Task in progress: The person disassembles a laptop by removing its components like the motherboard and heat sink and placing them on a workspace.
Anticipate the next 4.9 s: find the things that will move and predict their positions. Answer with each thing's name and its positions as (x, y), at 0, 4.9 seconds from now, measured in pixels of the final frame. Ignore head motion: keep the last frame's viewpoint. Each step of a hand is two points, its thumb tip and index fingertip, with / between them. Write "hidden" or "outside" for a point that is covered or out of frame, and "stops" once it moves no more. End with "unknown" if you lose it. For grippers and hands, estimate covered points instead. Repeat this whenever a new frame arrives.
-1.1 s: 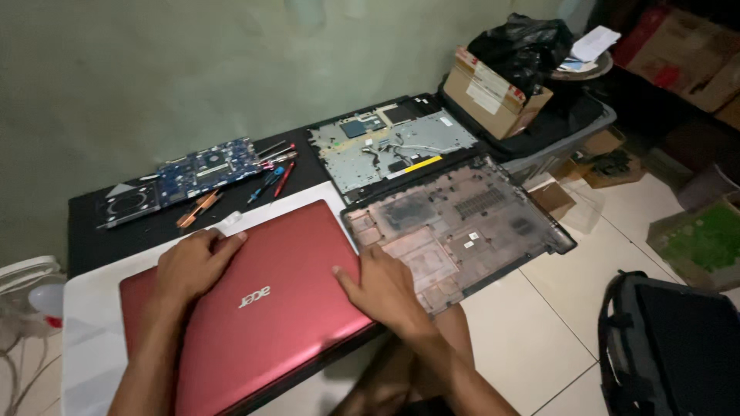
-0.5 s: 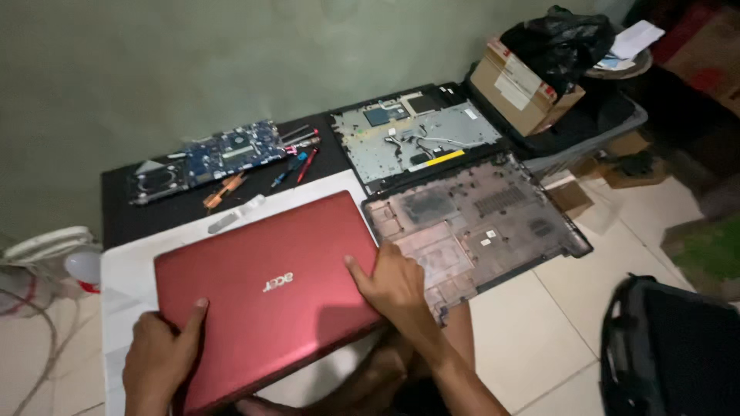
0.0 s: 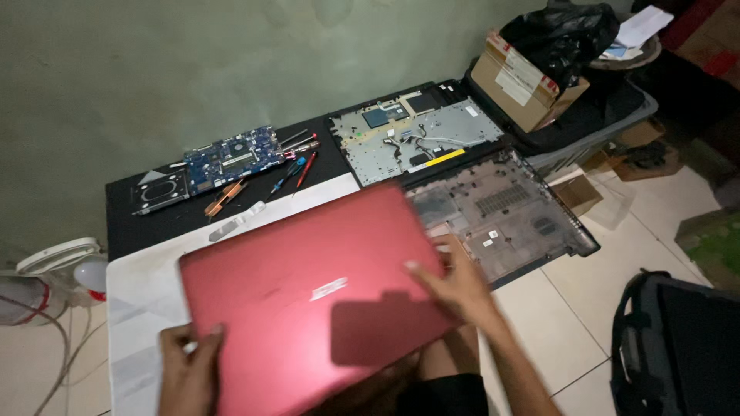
red Acer laptop: (318, 300) (414, 134)
laptop keyboard top case: (419, 135) (262, 326)
left hand: (217, 327)/(202, 332) (189, 412)/(189, 402)
right hand: (408, 263)/(426, 246) (492, 128)/(490, 133)

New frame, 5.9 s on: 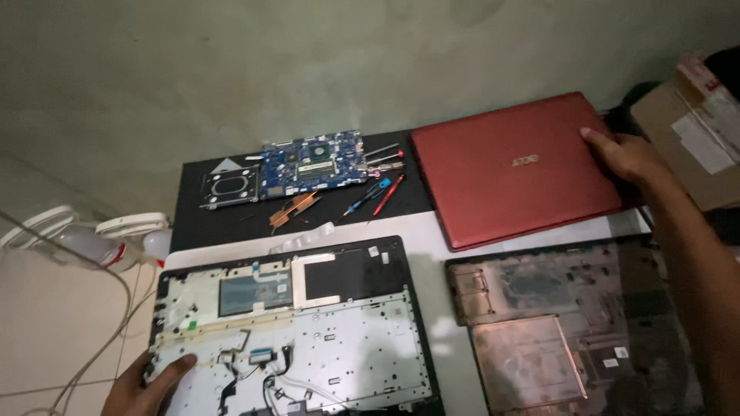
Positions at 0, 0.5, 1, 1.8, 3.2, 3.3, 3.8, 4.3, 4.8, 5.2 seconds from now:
red Acer laptop: (523, 170) (510, 171) (524, 192) (524, 192) hidden hidden hidden hidden hidden hidden
laptop keyboard top case: (291, 335) (309, 348) (332, 341) (296, 358) (334, 348) (344, 344) stops
laptop bottom cover: (572, 333) (572, 333) (572, 333) (610, 344) (538, 176) stops
flat metal pry tool: (302, 238) (302, 238) (302, 238) (302, 238) (302, 238) (302, 238) (302, 238) (302, 238) (312, 233) (320, 229)
left hand: (196, 341)/(169, 356) (220, 356)/(169, 392) (230, 357)/(176, 355) (242, 369)/(224, 332) (236, 364)/(234, 317) (248, 359)/(245, 314) (273, 352)/(281, 332) (272, 356)/(272, 342) (310, 254)/(323, 240) (297, 231)/(302, 230)
right hand: (581, 127)/(611, 141) (563, 131)/(609, 141) (566, 175)/(599, 155) outside (552, 219)/(551, 254) (540, 216)/(546, 250) (415, 300)/(433, 288) (356, 330)/(361, 327) (355, 213)/(354, 223) (351, 228)/(356, 226)

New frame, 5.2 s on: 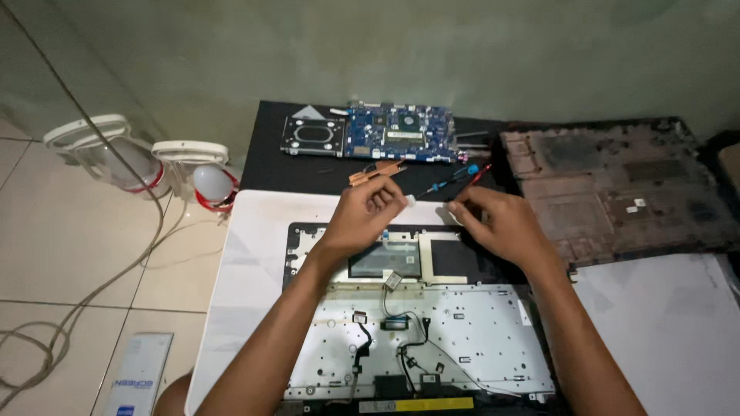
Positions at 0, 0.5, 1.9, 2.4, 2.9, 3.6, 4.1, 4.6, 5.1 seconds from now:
red screwdriver: (478, 177) (483, 172) (546, 175) (449, 223) (455, 225) stops
blue screwdriver: (452, 179) (452, 179) (452, 179) (452, 179) (441, 193) (487, 181) (527, 171) (489, 177) (445, 200)
flat metal pry tool: (405, 201) (392, 206) (387, 210) (391, 201) (390, 209) (388, 195) (398, 210) (402, 208) (389, 203)
left hand: (402, 200)/(406, 199) (374, 210)/(369, 199) (375, 212)/(378, 207) (371, 206)/(374, 202) (377, 208)/(374, 206) (391, 197)/(372, 206) (382, 206)/(397, 208) (379, 216)/(385, 211) (353, 200)/(347, 186)
right hand: (453, 207)/(454, 206) (468, 218)/(451, 200) (571, 153)/(554, 142) (465, 223)/(447, 217) (457, 202)/(448, 189) (504, 170)/(497, 190) (519, 178)/(536, 183) (505, 198)/(503, 178) (465, 211)/(452, 199)

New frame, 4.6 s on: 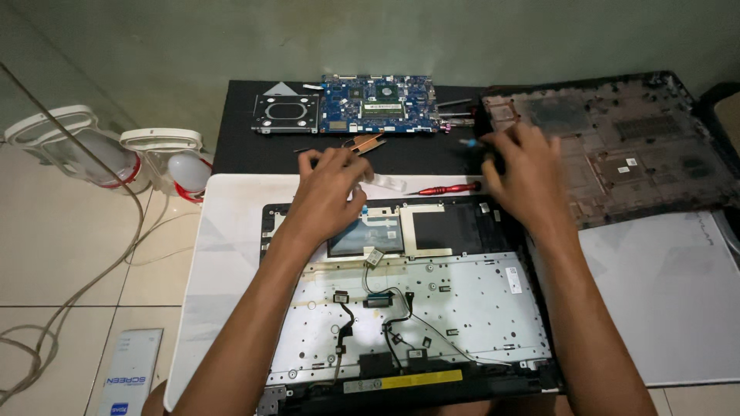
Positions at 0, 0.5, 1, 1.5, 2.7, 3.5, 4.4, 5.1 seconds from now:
blue screwdriver: (472, 143) (426, 170) (425, 172) (423, 175) (423, 164) (421, 163) (414, 163) (413, 168)
left hand: (358, 191)/(364, 185) (331, 177)/(324, 162) (338, 175)/(330, 160) (340, 177)/(330, 159) (343, 181)/(331, 161) (346, 179)/(350, 176) (355, 182)/(351, 176) (345, 175)/(336, 157)
right hand: (489, 164)/(486, 142) (448, 181)/(434, 168) (444, 182)/(431, 168) (445, 182)/(432, 171) (442, 182)/(430, 166) (443, 183)/(430, 165) (442, 180)/(430, 165) (453, 181)/(433, 168)

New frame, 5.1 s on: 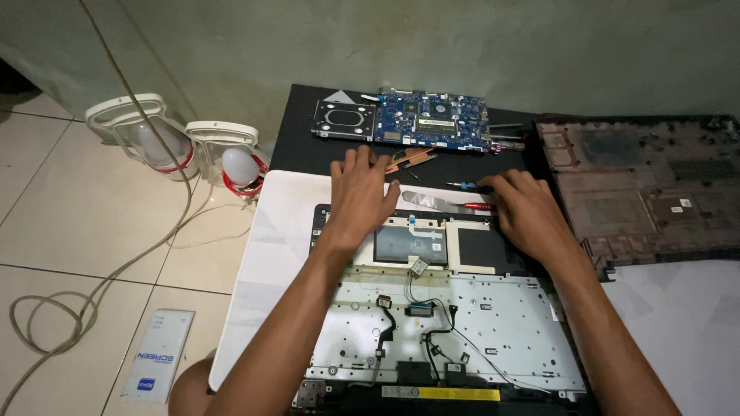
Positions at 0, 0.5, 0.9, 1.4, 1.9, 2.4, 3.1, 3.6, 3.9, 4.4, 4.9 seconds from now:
blue motherboard: (434, 120) (434, 120) (433, 120) (440, 115) (436, 119) (470, 112) (493, 139) (529, 128) (537, 122) (485, 157) (466, 170)
hard drive in metal caddy: (345, 119) (345, 119) (345, 119) (348, 120) (346, 119) (358, 117) (364, 126) (328, 120) (329, 132) (342, 161) (342, 166)
left hand: (395, 184)/(388, 166) (379, 176)/(381, 163) (380, 170)/(375, 159) (347, 133)/(328, 115) (338, 142)/(314, 117) (339, 115)/(323, 102) (348, 112)/(336, 97) (314, 102)/(302, 95) (326, 112)/(321, 110) (343, 146)/(332, 137) (336, 151)/(317, 140)
right hand: (500, 202)/(481, 187) (497, 202)/(480, 184) (489, 138)/(503, 134) (492, 146)/(496, 123) (493, 132)/(494, 131) (539, 140)/(542, 129) (557, 151)/(549, 134) (589, 145)/(578, 134) (592, 149)/(580, 141) (539, 156)/(531, 153) (520, 158)/(511, 151)

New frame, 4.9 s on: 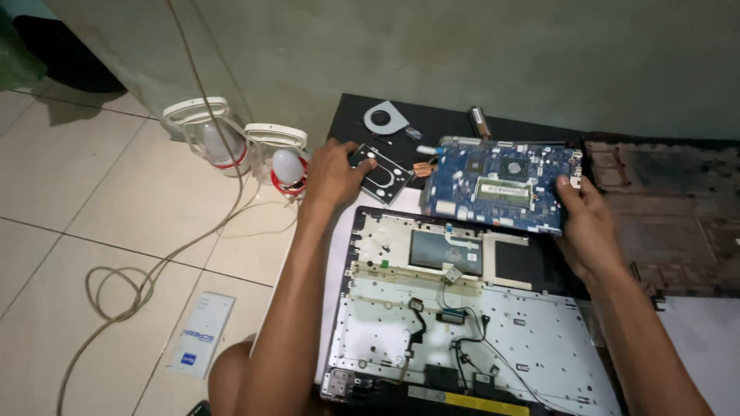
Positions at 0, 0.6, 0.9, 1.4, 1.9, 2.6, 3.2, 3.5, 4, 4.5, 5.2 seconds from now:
blue motherboard: (503, 186) (465, 148) (474, 148) (442, 160) (436, 170) (435, 174) stops
blue screwdriver: (565, 211) (565, 211) (565, 211) (565, 211) (565, 211) (565, 211) (565, 211) (565, 211) (565, 211) (565, 211) (513, 199)
left hand: (375, 160)/(358, 148) (373, 145)/(372, 138) (414, 150)/(410, 141) (409, 151)/(398, 145) (403, 161)/(380, 153) (399, 169)/(379, 156) (399, 169)/(379, 154) (399, 169)/(379, 154) (394, 162)/(380, 148) (395, 164)/(381, 147) (417, 174)/(381, 158)
right hand: (560, 177)/(551, 170) (525, 144)/(522, 142) (548, 153)/(550, 138) (497, 159)/(506, 147) (474, 186)/(500, 158) (469, 187)/(492, 165) (472, 188)/(485, 177) (472, 189)/(484, 178) (480, 179)/(487, 175) (484, 180)/(489, 176) (519, 202)/(515, 195)

